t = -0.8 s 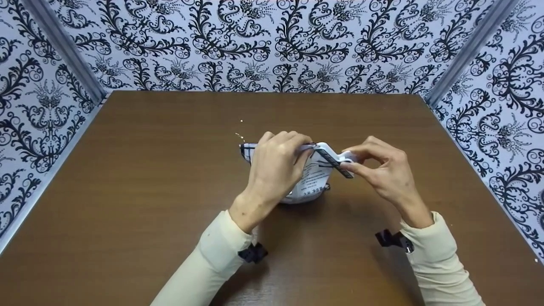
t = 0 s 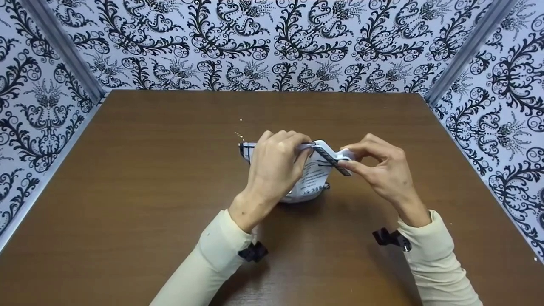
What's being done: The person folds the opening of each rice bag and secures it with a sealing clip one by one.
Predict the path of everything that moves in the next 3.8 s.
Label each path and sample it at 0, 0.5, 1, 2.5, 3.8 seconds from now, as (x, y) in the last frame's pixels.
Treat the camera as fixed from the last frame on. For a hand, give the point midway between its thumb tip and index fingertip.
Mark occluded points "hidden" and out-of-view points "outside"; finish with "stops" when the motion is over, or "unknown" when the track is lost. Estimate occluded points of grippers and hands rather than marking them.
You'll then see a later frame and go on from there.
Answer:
left hand: (313, 147) (313, 147) (313, 147) (311, 149) (302, 149)

